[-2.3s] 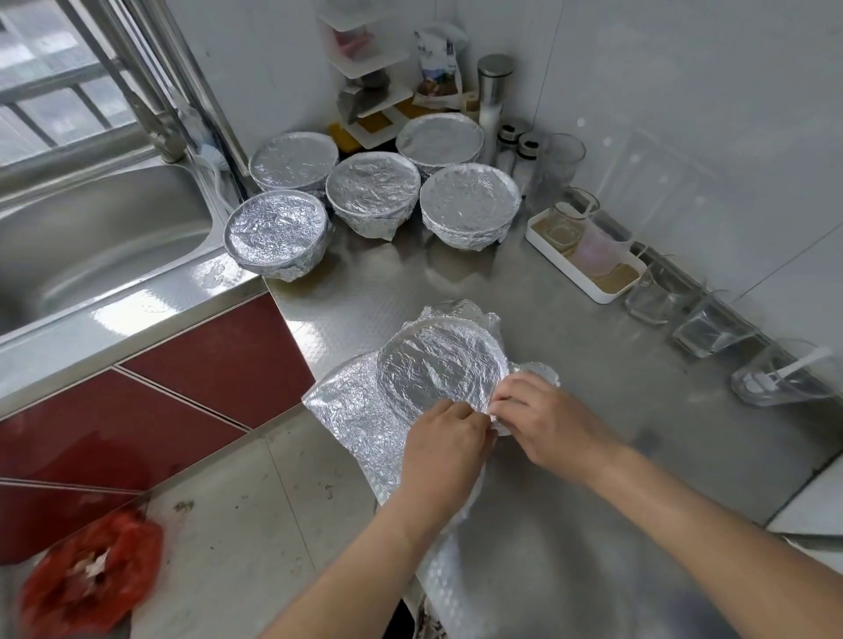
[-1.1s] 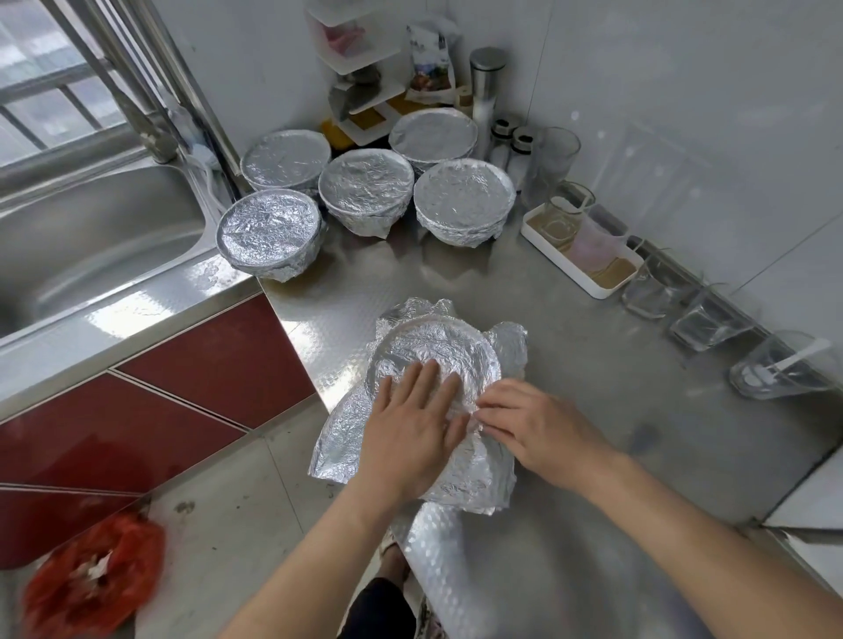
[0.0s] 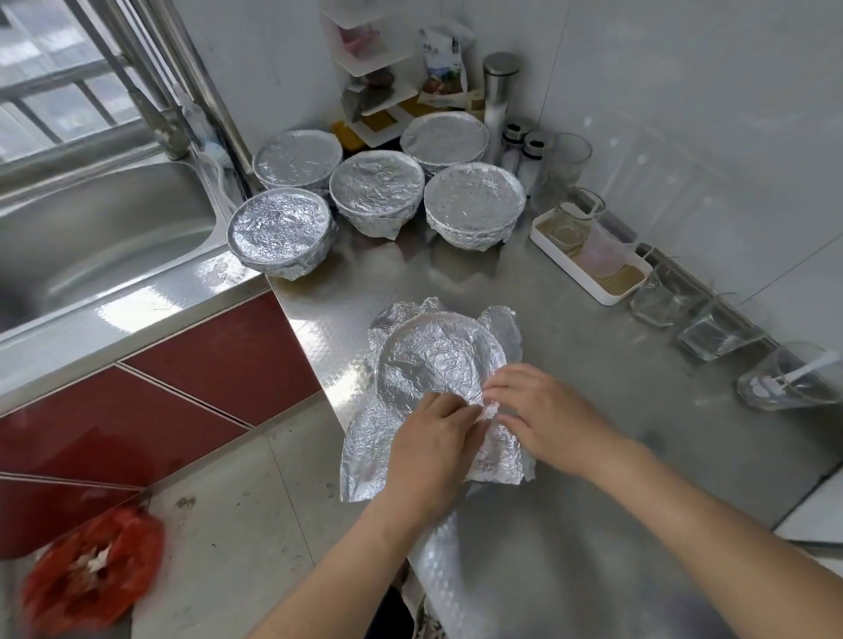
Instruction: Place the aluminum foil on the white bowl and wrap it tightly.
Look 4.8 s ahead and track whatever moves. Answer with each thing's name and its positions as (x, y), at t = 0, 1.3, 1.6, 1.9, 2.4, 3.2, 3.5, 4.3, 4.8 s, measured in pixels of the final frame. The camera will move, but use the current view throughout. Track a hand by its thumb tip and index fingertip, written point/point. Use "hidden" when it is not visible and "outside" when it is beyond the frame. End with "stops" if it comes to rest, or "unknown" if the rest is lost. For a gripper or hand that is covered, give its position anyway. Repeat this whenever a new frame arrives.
left hand: (485, 418)/(478, 421) (478, 424)/(465, 435) (460, 436)/(452, 416) (460, 433)/(456, 427) (468, 419)/(464, 416) (454, 429)/(445, 432) (471, 427)/(462, 423) (480, 437)/(465, 448) (456, 414)/(432, 366)
right hand: (498, 416)/(488, 403) (497, 422)/(489, 418) (471, 429)/(465, 415) (471, 433)/(474, 426) (490, 422)/(482, 406) (471, 424)/(469, 429) (485, 415)/(478, 406) (479, 433)/(478, 427) (487, 414)/(488, 429)

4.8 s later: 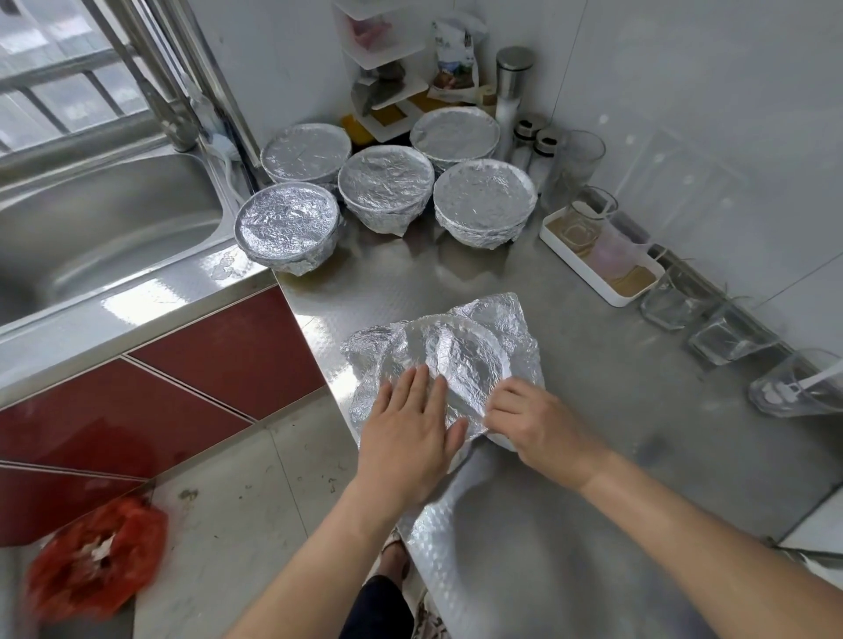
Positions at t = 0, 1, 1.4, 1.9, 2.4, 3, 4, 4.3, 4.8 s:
bowl covered with aluminum foil: (443, 375) (436, 375) (439, 376) (435, 382) (434, 387) (441, 397) (457, 410) (453, 410) (446, 409)
left hand: (465, 416)/(441, 366) (437, 407)/(419, 386) (470, 429)/(458, 446) (488, 422)/(479, 445) (457, 401)/(444, 413) (418, 402)/(406, 362) (426, 347)/(425, 351) (436, 343)/(437, 340) (435, 375)/(417, 335)
right hand: (496, 417)/(496, 432) (475, 370)/(474, 349) (492, 388)/(503, 423) (506, 383)/(513, 403) (500, 388)/(499, 395) (507, 363)/(504, 368) (520, 375)/(518, 391) (512, 378)/(523, 395) (492, 359)/(490, 357)

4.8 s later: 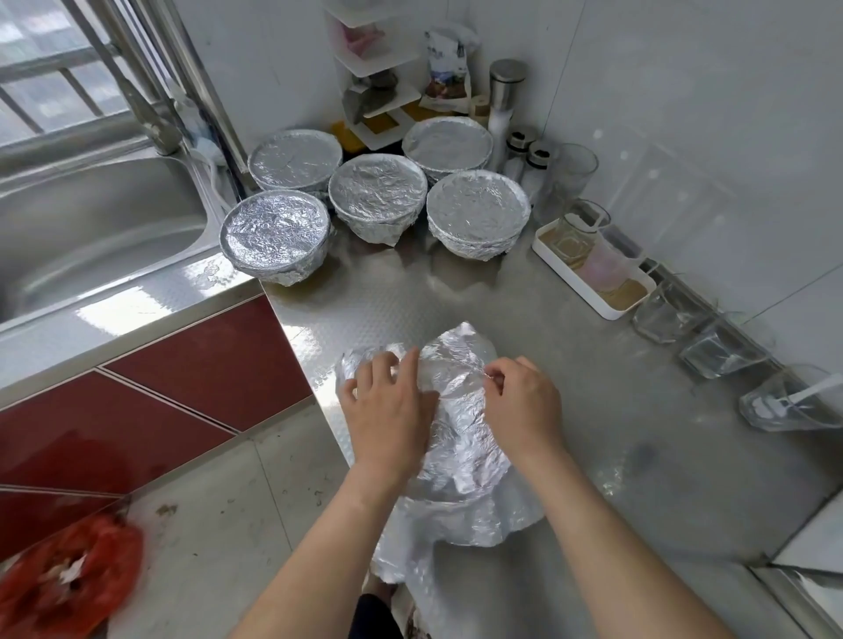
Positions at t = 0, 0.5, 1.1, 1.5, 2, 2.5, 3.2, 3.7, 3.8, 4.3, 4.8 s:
bowl covered with aluminum foil: (441, 427) (422, 423) (424, 421) (425, 421) (424, 419) (417, 423) (417, 412) (422, 410) (420, 413) (424, 418) (425, 423)
left hand: (430, 391)/(411, 350) (412, 395)/(397, 355) (499, 451)/(480, 406) (496, 449)/(486, 400) (488, 447)/(477, 403) (404, 396)/(383, 360) (403, 385)/(400, 339) (413, 356)/(406, 324) (430, 318)/(430, 299) (460, 321)/(449, 326) (462, 340)/(458, 330)
right hand: (487, 375)/(486, 372) (488, 381)/(489, 389) (512, 395)/(497, 393) (484, 374)/(494, 359) (467, 371)/(489, 344) (476, 383)/(469, 367) (478, 412)/(482, 396) (486, 358)/(490, 355) (491, 363)/(486, 353) (468, 314)/(465, 327) (461, 313)/(466, 317)

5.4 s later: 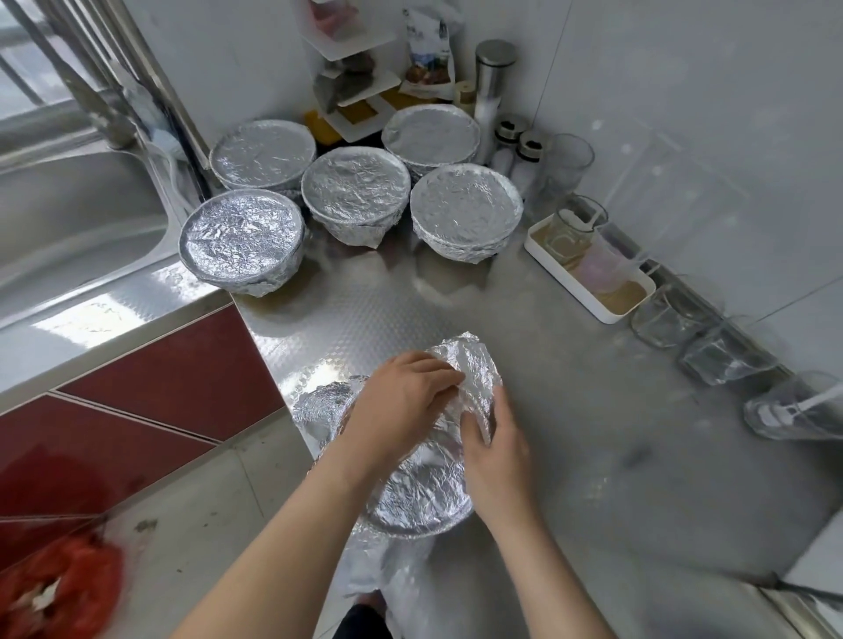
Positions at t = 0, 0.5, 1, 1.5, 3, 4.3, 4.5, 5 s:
left hand: (457, 388)/(459, 379) (458, 383)/(467, 381) (472, 348)/(473, 365) (436, 321)/(444, 325) (386, 402)/(378, 366) (399, 409)/(381, 362) (425, 439)/(394, 392) (403, 425)/(400, 381)
right hand: (467, 412)/(498, 380) (474, 408)/(474, 374) (475, 413)/(468, 387) (474, 414)/(466, 385) (479, 393)/(477, 369) (476, 379)/(476, 376) (471, 384)/(466, 418) (484, 405)/(471, 416)

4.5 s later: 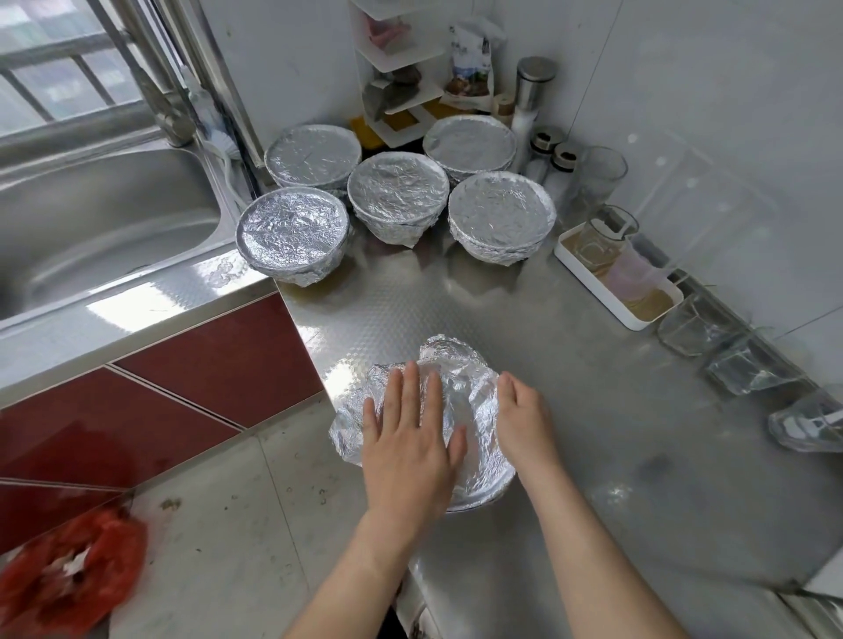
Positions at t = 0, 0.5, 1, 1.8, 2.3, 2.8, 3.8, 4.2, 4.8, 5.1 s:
left hand: (457, 424)/(428, 380) (437, 409)/(434, 369) (465, 459)/(456, 423) (408, 410)/(395, 355) (420, 412)/(419, 361) (405, 409)/(398, 367) (415, 410)/(409, 361) (428, 367)/(426, 335) (455, 363)/(454, 341) (419, 402)/(402, 358)
right hand: (502, 376)/(497, 407) (513, 396)/(500, 408) (502, 382)/(505, 362) (505, 380)/(503, 363) (503, 384)/(509, 356) (523, 379)/(513, 392) (468, 343)/(465, 356) (458, 362)/(471, 346) (483, 376)/(465, 368) (496, 382)/(493, 371)

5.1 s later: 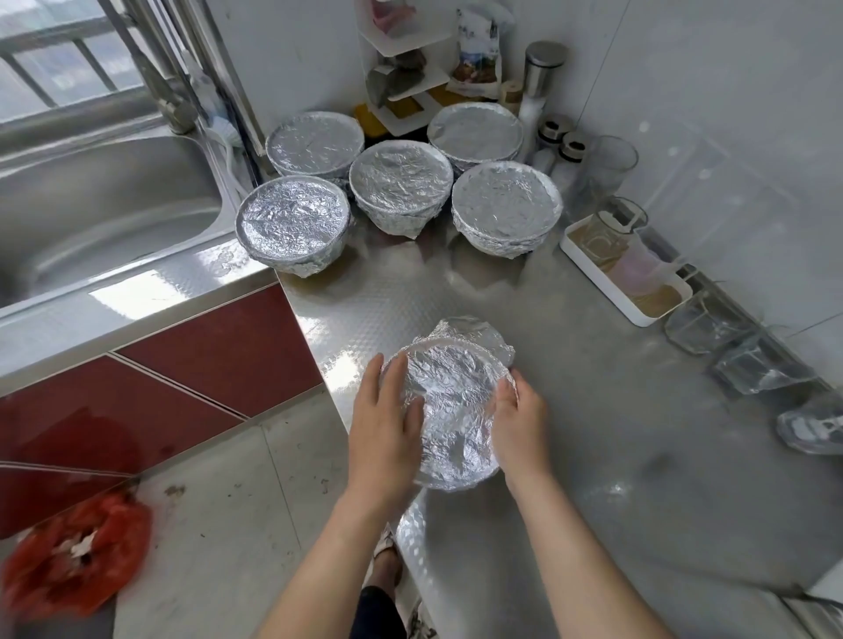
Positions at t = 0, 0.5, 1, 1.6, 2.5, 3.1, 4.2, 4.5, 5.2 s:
left hand: (418, 396)/(401, 352) (388, 394)/(378, 361) (384, 381)/(389, 350) (409, 365)/(407, 331) (384, 393)/(365, 363) (374, 395)/(373, 359) (387, 375)/(392, 352) (378, 383)/(375, 368) (401, 354)/(411, 341)
right hand: (497, 378)/(493, 366) (505, 373)/(521, 347) (512, 382)/(530, 356) (511, 364)/(500, 386) (500, 374)/(491, 388) (506, 353)/(503, 368) (489, 361)/(492, 391) (496, 356)/(493, 360) (477, 353)/(480, 344)

